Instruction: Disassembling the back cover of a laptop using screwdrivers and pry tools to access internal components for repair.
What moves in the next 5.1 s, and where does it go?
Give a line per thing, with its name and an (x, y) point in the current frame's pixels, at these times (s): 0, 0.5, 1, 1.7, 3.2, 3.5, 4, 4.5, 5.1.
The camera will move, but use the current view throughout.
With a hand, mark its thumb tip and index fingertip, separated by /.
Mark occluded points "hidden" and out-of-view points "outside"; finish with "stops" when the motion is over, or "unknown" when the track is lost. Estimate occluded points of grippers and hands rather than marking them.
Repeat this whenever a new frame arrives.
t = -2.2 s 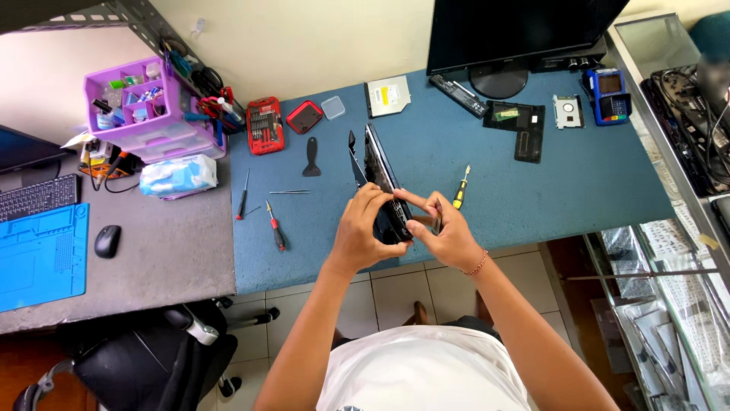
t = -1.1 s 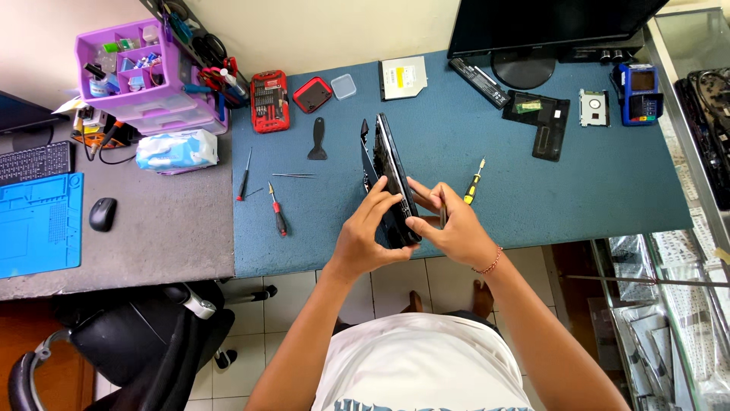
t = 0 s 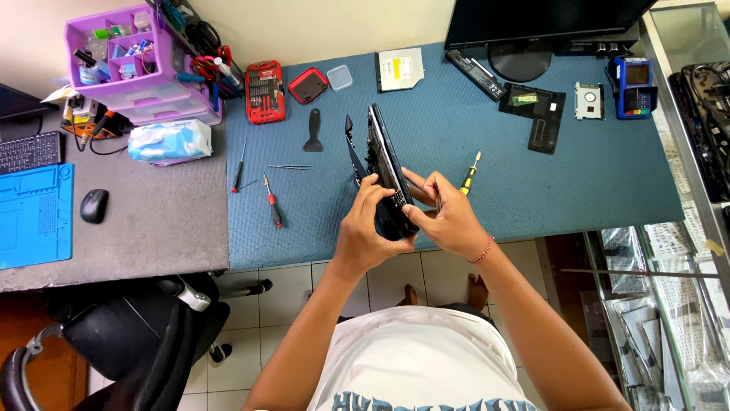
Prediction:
black laptop: (386, 171) (387, 172) (377, 175) (378, 189) (383, 149) stops
flat metal pry tool: (439, 203) (442, 203) (430, 207) (434, 220) (422, 182) (413, 177) (418, 182) (417, 172) (416, 171)
left hand: (409, 231)/(392, 193) (411, 233)/(397, 188) (405, 234)/(384, 196) (404, 257)/(385, 217) (404, 172)/(387, 121) (388, 158)/(388, 113) (385, 147)/(386, 103) (377, 147)/(390, 101) (387, 145)/(394, 103)
right hand: (408, 207)/(431, 201) (413, 207)/(438, 202) (400, 213)/(424, 209) (400, 237)/(427, 224) (421, 187)/(418, 182) (409, 180)/(407, 177) (407, 170)/(405, 168) (406, 158)/(408, 171) (403, 159)/(406, 168)

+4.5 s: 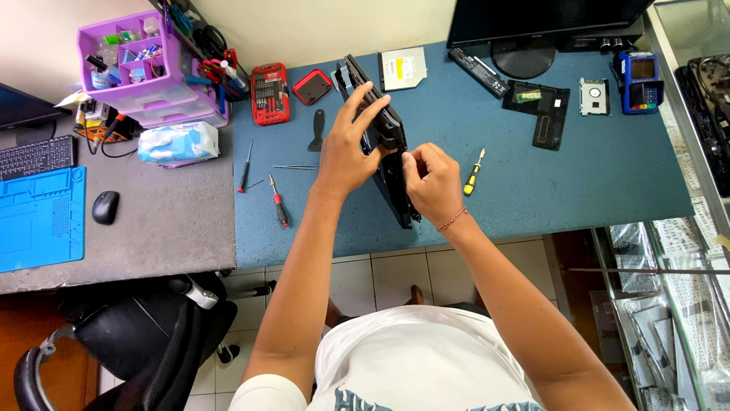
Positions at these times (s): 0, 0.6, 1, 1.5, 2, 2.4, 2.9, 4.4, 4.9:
black laptop: (386, 139) (386, 140) (388, 140) (385, 140) (386, 139) (387, 140) (390, 143) (392, 165) (399, 164)
flat metal pry tool: (417, 167) (417, 165) (418, 157) (416, 154) (417, 147) hidden hidden hidden hidden
left hand: (377, 142)/(389, 96) (387, 140)/(393, 98) (380, 142)/(392, 96) (378, 140)/(391, 95) (375, 139)/(396, 97) (380, 144)/(395, 101) (386, 151)/(402, 109) (432, 222)/(404, 181) (424, 223)/(412, 176)
right hand: (407, 153)/(409, 166) (403, 154)/(407, 163) (407, 141)/(409, 149) (403, 138)/(406, 147) (405, 131)/(407, 146) (407, 136)/(409, 147) (410, 141)/(421, 150) (417, 194)/(417, 168) (428, 192)/(426, 172)

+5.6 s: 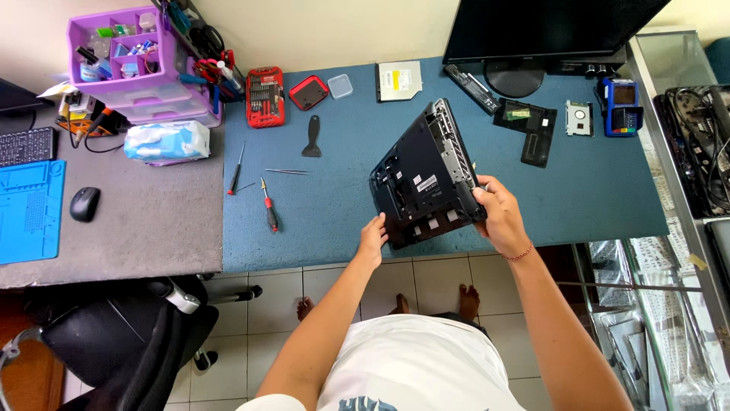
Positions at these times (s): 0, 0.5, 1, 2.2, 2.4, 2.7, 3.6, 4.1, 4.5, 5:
black laptop: (425, 177) (425, 187) (405, 198) (380, 223) (382, 222) (382, 223) (385, 190) stops
yellow and black screwdriver: (472, 183) (472, 183) (472, 183) (472, 183) (477, 189) (487, 189) (458, 199) (484, 195) (486, 198) (475, 198)
left hand: (384, 211)/(380, 216) (364, 213)/(363, 218) (343, 224)/(340, 231) (331, 232)/(326, 242) (332, 228)/(326, 237) (335, 229)/(325, 237) (340, 193)/(330, 194) (340, 208)/(328, 205) (339, 219)/(326, 216) (337, 222)/(325, 217)
right hand: (479, 189)/(467, 180) (502, 196)/(492, 187) (487, 206)/(478, 195) (487, 204)/(487, 190) (468, 195)/(458, 190) (462, 194)/(467, 196) (457, 191)/(450, 196) (478, 203)/(483, 203) (469, 210)/(478, 208) (455, 218)/(461, 210)

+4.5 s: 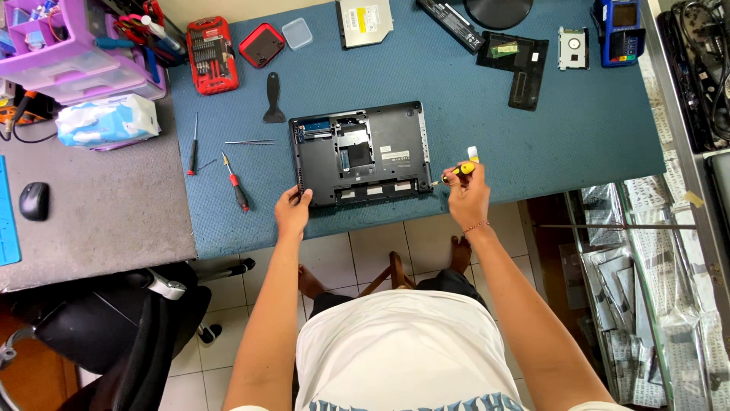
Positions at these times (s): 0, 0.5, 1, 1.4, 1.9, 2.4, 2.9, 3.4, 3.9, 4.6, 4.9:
black laptop: (360, 155) (361, 157) (358, 155) (358, 155) (358, 155) (358, 155) (361, 162) (353, 106) (343, 103) stops
yellow and black screwdriver: (456, 174) (444, 178) (442, 173) (439, 171) (441, 180) (456, 176) (440, 191) (438, 124) (467, 79) (441, 88) (442, 87)
wooden stool: (396, 276) (396, 276) (397, 288) (393, 291) (389, 273) (385, 242) (385, 242) (385, 242) hidden hidden hidden
left hand: (312, 192)/(299, 189) (309, 195)/(298, 191) (392, 276)/(392, 263) (390, 305)/(383, 298) (397, 255)/(397, 247) (426, 250)/(429, 240) (305, 204)/(289, 189) (299, 137)/(279, 121) (297, 125)/(275, 113) (306, 134)/(278, 112) (316, 146)/(285, 115)
right hand: (449, 171)/(460, 167) (434, 181)/(441, 172) (434, 180)/(435, 168) (442, 175)/(437, 161) (441, 184)/(438, 167) (456, 173)/(459, 159) (432, 186)/(433, 181) (428, 115)/(429, 112) (473, 58)/(461, 57) (444, 68)/(439, 70) (445, 67)/(443, 68)

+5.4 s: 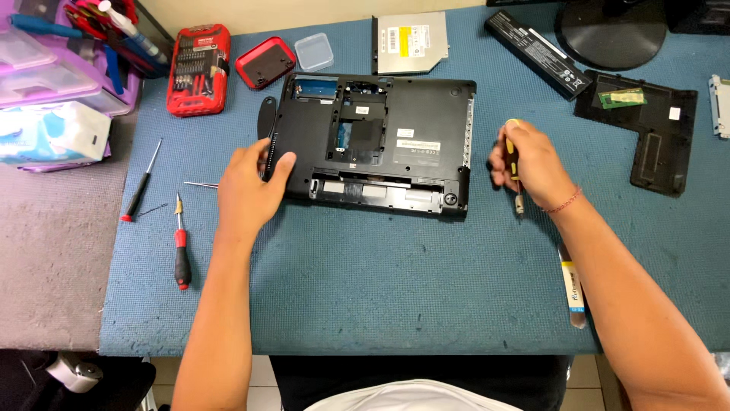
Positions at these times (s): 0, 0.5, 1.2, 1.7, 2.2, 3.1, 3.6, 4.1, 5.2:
yellow and black screwdriver: (513, 166) (504, 149) (516, 134) (488, 164) (486, 178) (507, 198) (480, 169) (475, 170) (485, 158)
left hand: (291, 155)/(264, 141) (456, 235)/(465, 192) (422, 193)/(400, 144) (416, 186)/(399, 149) (416, 186)/(398, 150) (476, 181)/(502, 186) (507, 179)/(504, 155) (505, 186)/(499, 151) (457, 143)/(461, 126)
right hand: (508, 123)/(496, 137) (505, 132)/(501, 123) (511, 130)/(536, 109) (476, 174)/(501, 142) (462, 198)/(502, 162) (493, 200)/(484, 204) (484, 183)/(474, 172) (486, 187)/(469, 172) (480, 176)/(474, 152)

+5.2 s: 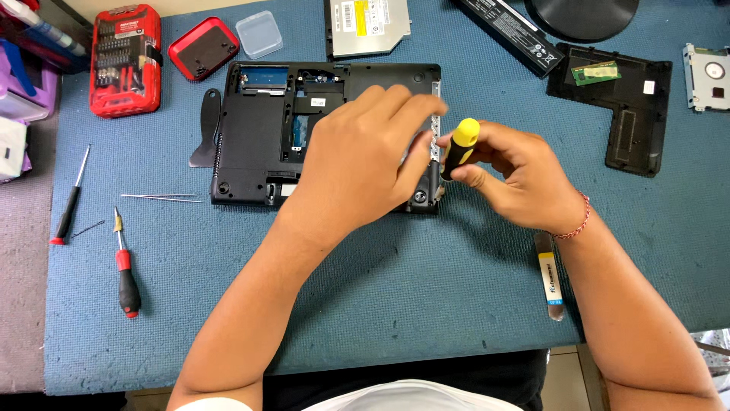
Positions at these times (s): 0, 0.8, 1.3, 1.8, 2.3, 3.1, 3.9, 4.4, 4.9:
yellow and black screwdriver: (457, 152) (456, 156) (451, 167) (455, 166) (471, 148) (442, 175) (455, 154) (449, 175) (460, 180)
left hand: (424, 139)/(428, 119) (356, 185)/(373, 120) (357, 183)/(367, 124) (360, 178)/(372, 124) (358, 180)/(375, 135) (365, 173)/(370, 156) (366, 171)/(369, 162) stops
right hand: (453, 172)/(445, 145) (451, 171)/(440, 152) (449, 174)/(432, 161) (453, 173)/(435, 160) (462, 175)/(471, 159) (436, 220)/(445, 176) (445, 167)/(450, 148) (446, 191)/(447, 151) (441, 198)/(447, 153)

